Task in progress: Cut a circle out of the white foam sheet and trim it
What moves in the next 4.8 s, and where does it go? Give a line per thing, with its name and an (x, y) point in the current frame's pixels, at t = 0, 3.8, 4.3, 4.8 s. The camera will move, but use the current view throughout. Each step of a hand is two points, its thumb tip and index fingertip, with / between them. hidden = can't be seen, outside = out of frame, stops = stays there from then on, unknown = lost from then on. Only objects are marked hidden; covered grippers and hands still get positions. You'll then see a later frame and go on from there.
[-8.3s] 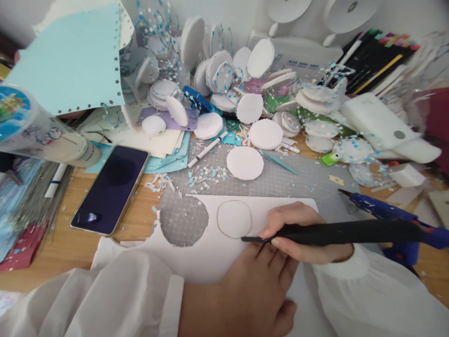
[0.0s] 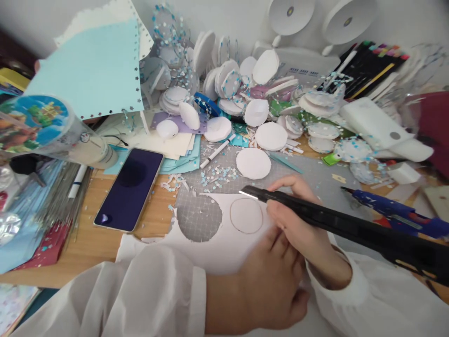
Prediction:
black utility knife: (340, 224) hidden hidden (361, 248)

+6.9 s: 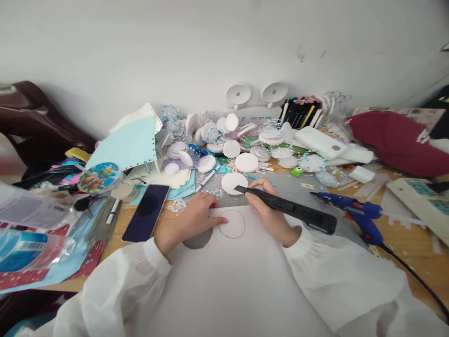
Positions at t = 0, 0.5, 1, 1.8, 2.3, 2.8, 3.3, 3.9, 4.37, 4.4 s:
black utility knife: (286, 201) (281, 214) (271, 220) (266, 223) (264, 225) (267, 224) (270, 225) (272, 223) (282, 215) (284, 215)
white foam sheet: (229, 277) (227, 263) (226, 261) stops
left hand: (227, 221)/(216, 211) (224, 220)/(213, 220) (224, 220)/(217, 219) (225, 219)/(217, 220) (224, 220)/(215, 221) (224, 219)/(215, 220) (224, 220)/(215, 220) (224, 220)/(215, 220) (222, 214)/(217, 219) (221, 213)/(218, 219)

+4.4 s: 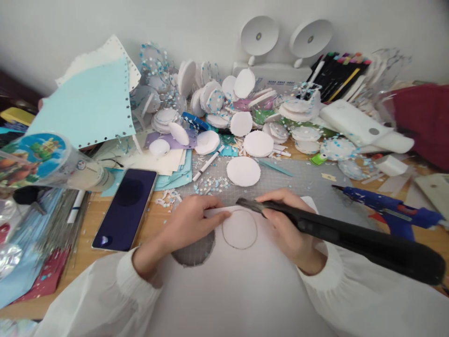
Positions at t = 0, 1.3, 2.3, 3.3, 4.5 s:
black utility knife: (334, 232) (306, 187) (295, 192) (294, 190) (295, 187)
left hand: (229, 214)/(223, 219) (223, 203)/(207, 219) (223, 204)/(208, 219) (230, 212)/(208, 220) (225, 201)/(208, 219)
right hand: (267, 207)/(259, 204) (263, 187)/(259, 190) (247, 205)/(257, 196) (247, 205)/(255, 198) (250, 199)/(260, 200)

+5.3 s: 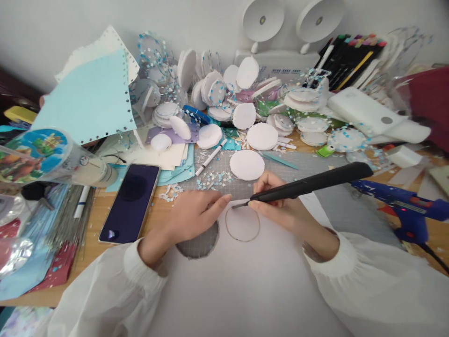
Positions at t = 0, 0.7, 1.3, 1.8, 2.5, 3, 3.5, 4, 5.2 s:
black utility knife: (303, 185) (305, 182) (306, 182) (308, 185) (312, 183) (316, 182) (317, 185) (316, 184) (322, 184)
right hand: (250, 201)/(261, 197) (255, 196)/(264, 195) (254, 196)/(264, 195) (253, 200)/(264, 195) (256, 196)/(267, 193) (260, 192)/(271, 193) (258, 195)/(271, 196) (259, 192)/(276, 197) (263, 190)/(279, 196)

